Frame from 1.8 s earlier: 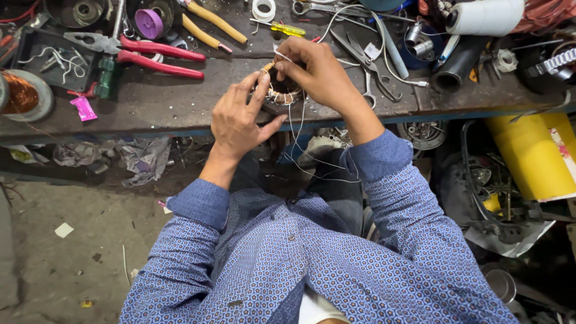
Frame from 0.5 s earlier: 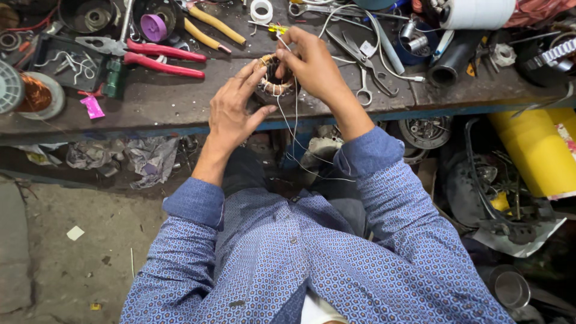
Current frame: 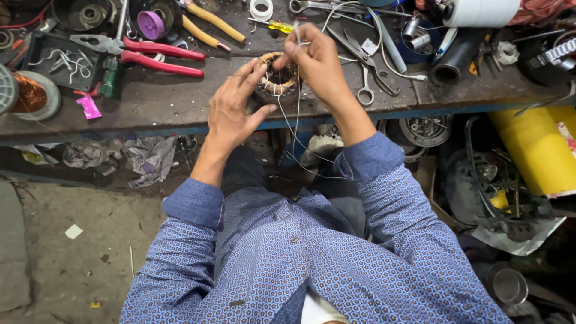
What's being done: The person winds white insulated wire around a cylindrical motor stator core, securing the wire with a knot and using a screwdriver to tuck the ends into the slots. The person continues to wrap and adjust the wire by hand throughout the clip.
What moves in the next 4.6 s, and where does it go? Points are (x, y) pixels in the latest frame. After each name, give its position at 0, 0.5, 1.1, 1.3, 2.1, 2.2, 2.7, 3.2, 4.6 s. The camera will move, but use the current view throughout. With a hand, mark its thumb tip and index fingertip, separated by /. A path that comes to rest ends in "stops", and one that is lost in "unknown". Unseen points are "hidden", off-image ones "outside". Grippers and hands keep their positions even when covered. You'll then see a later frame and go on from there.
white binding wire: (298, 113) (298, 113) (297, 113) (297, 113) (297, 112) (297, 112) (280, 103) (278, 102) (281, 112)
left hand: (274, 109)/(264, 64) (274, 107)/(264, 65) (274, 106)/(263, 64) (274, 106)/(264, 65) (274, 105)/(263, 63) (273, 105)/(262, 62) (272, 105)/(263, 61) (274, 105)/(263, 60) (278, 88)/(275, 84)
right hand: (288, 46)/(289, 44) (282, 48)/(284, 46) (277, 51)/(280, 48) (272, 56)/(275, 52) (289, 69)/(285, 63) (297, 67)/(293, 60) (284, 111)/(285, 104) (284, 105)/(282, 96) (290, 123)/(292, 104)

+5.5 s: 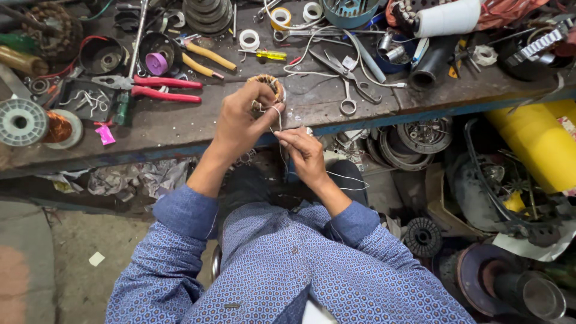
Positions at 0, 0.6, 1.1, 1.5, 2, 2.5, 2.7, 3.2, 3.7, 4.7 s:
copper-wound motor stator: (267, 95) (275, 103) (263, 97) (261, 96) (263, 96) (259, 90) (255, 91) (262, 101) stops
white binding wire: (277, 128) (271, 127) (272, 128) (269, 129) (270, 130) (266, 130) (262, 131) (255, 132) (252, 136) (268, 131)
left hand: (279, 107)/(271, 98) (288, 67)/(280, 63) (262, 108)/(256, 100) (262, 107)/(259, 102) (265, 106)/(260, 101) (262, 109)/(255, 100) (258, 110)/(253, 101) (243, 121)/(231, 99) (292, 205)/(273, 212) (261, 100)/(258, 97)
right hand: (283, 142)/(277, 133) (286, 143)/(280, 135) (287, 135)/(282, 129) (280, 139)/(275, 130) (285, 122)/(279, 117) (276, 117)/(274, 110) (265, 116)/(259, 106) (261, 123)/(258, 114) (257, 129)/(255, 122) (273, 139)/(274, 135)

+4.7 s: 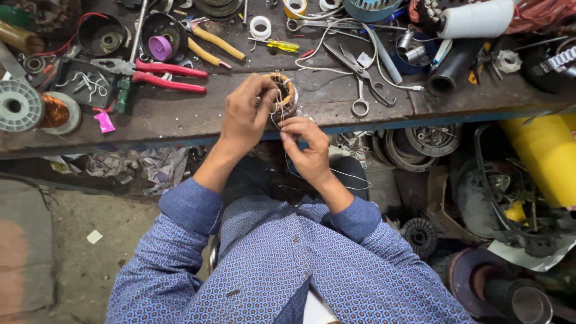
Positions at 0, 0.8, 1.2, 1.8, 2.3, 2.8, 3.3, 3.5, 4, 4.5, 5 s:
white binding wire: (279, 124) (288, 128) (285, 132) (284, 136) (287, 135) (284, 131) (285, 133) (285, 132) (296, 137) (296, 129) (294, 130)
left hand: (275, 91)/(272, 88) (285, 76)/(280, 72) (288, 94)/(289, 87) (285, 97)/(279, 96) (287, 119)/(284, 92) (279, 128)/(272, 127) (284, 120)/(286, 123) (284, 120)/(285, 123) (285, 124)/(286, 129) (283, 123)/(285, 129) (282, 127)/(282, 128)
right hand: (283, 133)/(284, 129) (299, 134)/(299, 132) (302, 132)/(303, 130) (289, 133)/(292, 141) (295, 130)/(299, 144) (283, 146)/(284, 142) (285, 125)/(290, 122) (288, 123)/(292, 124) (309, 87)/(313, 76) (276, 59)/(276, 52) (279, 60)/(278, 55)

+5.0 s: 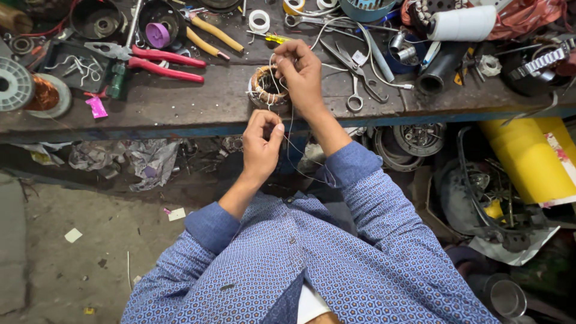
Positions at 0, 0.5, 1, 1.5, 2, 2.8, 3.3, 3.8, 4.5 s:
copper-wound motor stator: (269, 88) (269, 88) (269, 88) (282, 90) (276, 89) (279, 87) (278, 87) (292, 107) (293, 106)
white binding wire: (292, 126) (290, 127) (285, 111) (281, 118) (279, 120) (283, 118) (282, 119) (297, 134) (295, 140)
left hand: (281, 122)/(280, 124) (285, 143)/(291, 147) (270, 91)/(273, 82) (278, 96)/(281, 95) (279, 108)/(281, 97) (285, 105)/(275, 63) (286, 106)/(277, 66) (292, 135)/(293, 96) (298, 133)/(291, 116)
right hand: (279, 58)/(278, 52) (314, 72)/(317, 64) (279, 116)/(279, 128) (289, 112)/(289, 113) (288, 116)/(290, 124) (305, 106)/(299, 118) (307, 108)/(304, 121) (319, 121)/(315, 133) (310, 126)/(317, 123)

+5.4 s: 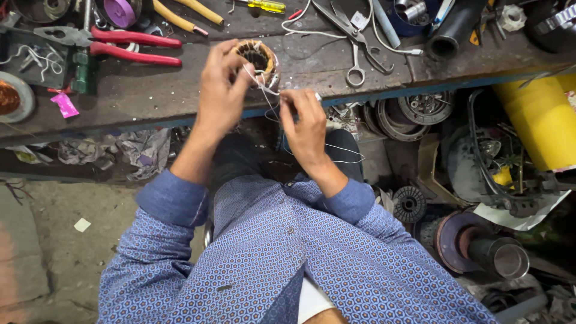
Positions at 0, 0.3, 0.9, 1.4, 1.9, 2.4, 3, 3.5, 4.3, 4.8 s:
white binding wire: (270, 101) (270, 102) (270, 105) (270, 103) (266, 100) (267, 98) (262, 86) (271, 96) (261, 110) (256, 112)
left hand: (252, 71)/(248, 67) (249, 58)/(242, 59) (248, 59)/(249, 56) (256, 72)/(255, 69) (258, 62)/(256, 57) (255, 57)/(251, 57) (248, 51)/(242, 56) (224, 43)/(229, 50) (225, 61)/(234, 60) (200, 69)/(191, 51)
right hand: (283, 103)/(283, 94) (288, 83)/(289, 80) (280, 85)/(292, 93) (277, 95)/(285, 99) (276, 96)/(283, 99) (276, 94)/(280, 88) (275, 87)/(278, 77) (286, 73)/(288, 62) (256, 62)/(259, 60) (253, 45)/(254, 40)

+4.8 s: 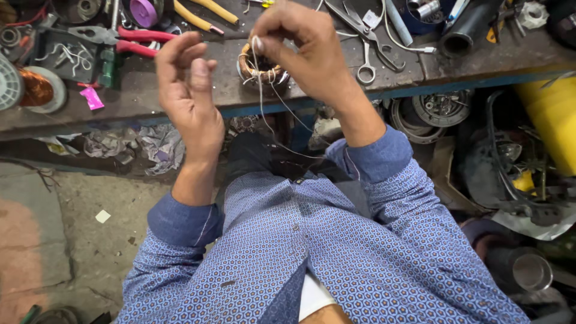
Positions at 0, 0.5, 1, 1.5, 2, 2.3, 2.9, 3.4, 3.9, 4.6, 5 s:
copper-wound motor stator: (262, 67) (262, 67) (262, 67) (262, 66) (251, 65) (250, 70) (257, 79) (250, 80) (246, 80) (255, 72) (272, 72)
white binding wire: (262, 106) (283, 106) (283, 101) (271, 103) (261, 103) (259, 105) (259, 112) (256, 114) (256, 120) (254, 111) (265, 109)
left hand: (209, 64)/(200, 47) (269, 83)/(269, 73) (287, 91)/(261, 65) (270, 88)/(249, 59) (263, 87)/(246, 44) (265, 91)/(247, 41) (267, 103)/(246, 48) (307, 226)/(293, 227) (265, 104)/(247, 84) (270, 95)/(242, 54) (279, 93)/(256, 59)
right hand: (261, 40)/(261, 35) (279, 59)/(281, 47) (287, 41)/(284, 34) (269, 35)/(268, 30) (262, 21)/(261, 26) (245, 26)/(245, 33) (260, 43)/(263, 37) (255, 58)/(255, 51) (254, 50)/(253, 44) (266, 32)/(266, 33) (272, 17)/(272, 20)

